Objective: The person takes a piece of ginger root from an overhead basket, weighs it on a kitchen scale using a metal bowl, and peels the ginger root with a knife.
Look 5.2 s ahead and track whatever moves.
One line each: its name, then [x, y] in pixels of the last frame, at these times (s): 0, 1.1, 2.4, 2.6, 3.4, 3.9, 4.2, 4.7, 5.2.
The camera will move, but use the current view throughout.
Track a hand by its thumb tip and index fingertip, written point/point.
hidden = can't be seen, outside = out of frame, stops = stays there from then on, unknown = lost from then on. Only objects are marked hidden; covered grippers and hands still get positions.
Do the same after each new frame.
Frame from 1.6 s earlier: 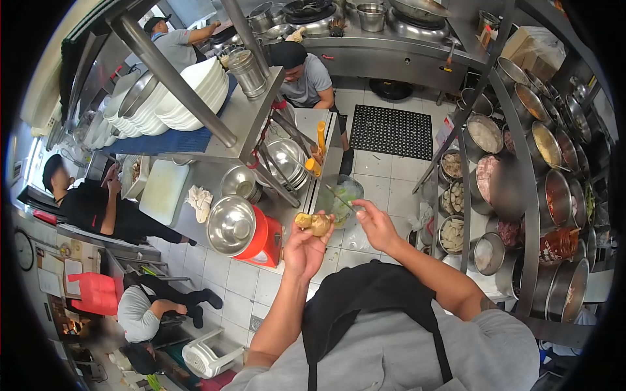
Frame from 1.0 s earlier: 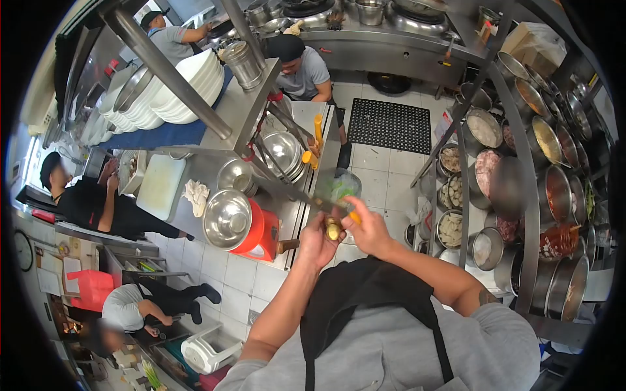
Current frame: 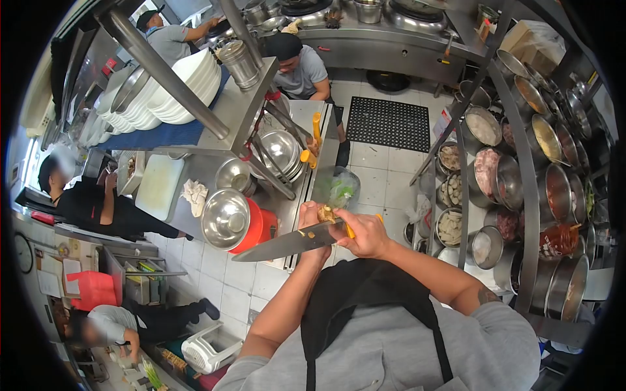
ginger root: [326, 214] [319, 210] [313, 221] [315, 225] [311, 207] [312, 214] [316, 212] [316, 221] [316, 206]
large knife with yellow handle: [306, 239] [297, 220] [320, 199] [303, 209] [292, 222] [324, 187] [303, 211] [310, 201] [299, 221]
left hand: [310, 205]/[316, 207] [303, 203]/[316, 202] [293, 209]/[312, 208] [296, 204]/[312, 206] [290, 203]/[300, 207] [306, 211]/[312, 205] [311, 214]/[314, 203] [312, 215]/[316, 207] [321, 219]/[310, 202]
right hand: [336, 244]/[338, 209] [329, 229]/[331, 203] [344, 212]/[349, 194] [334, 222]/[338, 198] [327, 230]/[329, 202] [347, 203]/[350, 189] [338, 222]/[339, 197] [340, 214]/[348, 190] [333, 230]/[337, 201]

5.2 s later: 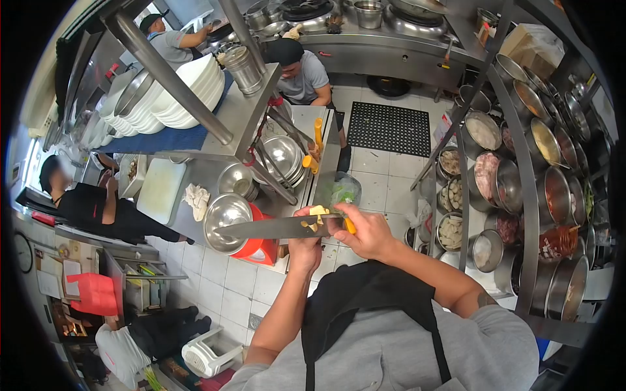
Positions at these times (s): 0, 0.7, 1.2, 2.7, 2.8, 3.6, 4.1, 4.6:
large knife with yellow handle: [301, 226] [301, 226] [300, 232] [333, 188] [337, 185] [323, 199] [297, 230] [304, 216]
left hand: [324, 224]/[312, 207] [321, 228]/[313, 208] [325, 227]/[311, 211] [307, 227]/[315, 208] [303, 222]/[314, 206] [311, 224]/[311, 206] [317, 226]/[311, 206] [317, 227]/[311, 204]
right hand: [335, 234]/[339, 206] [337, 236]/[340, 207] [336, 236]/[340, 207] [352, 205]/[358, 199] [356, 205]/[360, 199] [345, 216]/[351, 195] [330, 242]/[337, 211] [338, 232]/[343, 205]

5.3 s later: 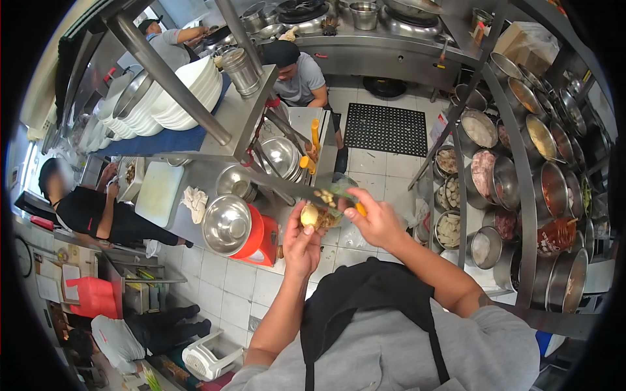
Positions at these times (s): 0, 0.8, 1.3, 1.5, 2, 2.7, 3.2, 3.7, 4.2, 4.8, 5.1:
ginger root: [315, 217] [315, 216] [317, 224] [318, 228] [315, 215] [313, 226] [313, 211] [320, 231] [312, 214] [320, 232] [318, 235]
large knife with yellow handle: [319, 196] [325, 194] [316, 203] [306, 212] [298, 226] [328, 192] [298, 227] [307, 210] [295, 235] [303, 215] [306, 217]
left hand: [310, 227]/[306, 205] [298, 218]/[305, 201] [303, 216]/[318, 207] [305, 216]/[315, 201] [305, 220]/[311, 205] [301, 224]/[310, 207] [302, 223]/[307, 204] [309, 222]/[311, 205] [308, 221]/[307, 205] [318, 225]/[310, 204] [318, 227]/[309, 206]
right hand: [346, 212]/[350, 191] [346, 208]/[349, 196] [339, 217]/[338, 201] [337, 225]/[335, 206] [331, 237]/[331, 212] [348, 209]/[350, 191] [329, 236]/[331, 208] [335, 223]/[335, 200] [326, 241]/[326, 210] [334, 226]/[335, 200] [331, 227]/[334, 202]

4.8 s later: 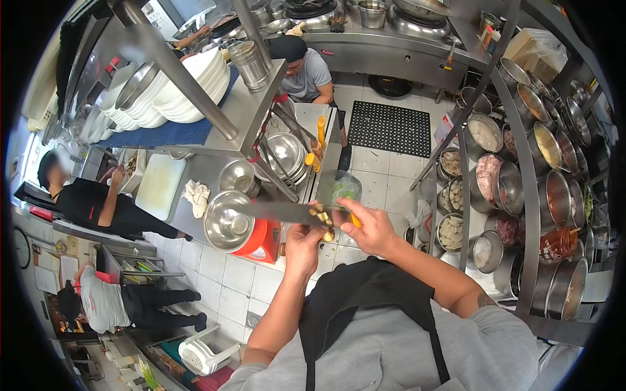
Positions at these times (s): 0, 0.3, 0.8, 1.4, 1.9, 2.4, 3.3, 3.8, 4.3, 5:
ginger root: [326, 232] [324, 234] [320, 221] [325, 222] [329, 223] [314, 220] [313, 219] [308, 219] [316, 224] [310, 217]
large knife with yellow handle: [309, 214] [312, 215] [349, 193] [346, 180] [344, 186] [297, 244] [300, 243] [297, 242] [308, 220] [293, 246]
left hand: [324, 224]/[316, 203] [324, 226]/[315, 205] [320, 227]/[316, 206] [322, 223]/[320, 214] [320, 217]/[326, 208] [304, 214]/[317, 211] [301, 214]/[312, 214] [296, 217]/[304, 211] [301, 217]/[312, 207] [294, 211]/[310, 211]
right hand: [341, 226]/[342, 199] [337, 227]/[341, 201] [361, 207]/[355, 197] [359, 203]/[348, 200] [340, 223]/[346, 200] [330, 250]/[330, 221] [329, 252]/[326, 221] [327, 250]/[325, 221] [332, 232]/[331, 205] [324, 253]/[324, 220]

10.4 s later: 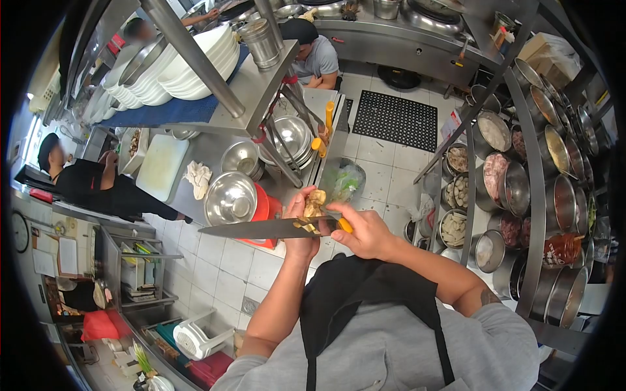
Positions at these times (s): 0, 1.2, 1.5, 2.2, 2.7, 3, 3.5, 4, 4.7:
ginger root: [314, 204] [311, 204] [311, 203] [309, 206] [310, 206] [316, 208] [315, 194] [310, 194] [318, 187]
large knife with yellow handle: [292, 228] [295, 223] [297, 215] [316, 190] [316, 190] [313, 187] [341, 164] [338, 154] [297, 210]
left hand: [298, 195]/[310, 188] [295, 207]/[305, 201] [297, 202]/[307, 197] [292, 187]/[307, 195] [291, 188]/[307, 194] [296, 190]/[314, 196] [303, 189]/[308, 179] [299, 191]/[306, 178] [319, 207]/[309, 181]
right hand: [332, 235]/[332, 208] [330, 232]/[337, 206] [332, 225]/[339, 204] [348, 204]/[342, 215] [347, 202]/[342, 213] [345, 200]/[341, 212] [336, 197]/[341, 186] [330, 190]/[339, 171] [335, 219]/[337, 191]

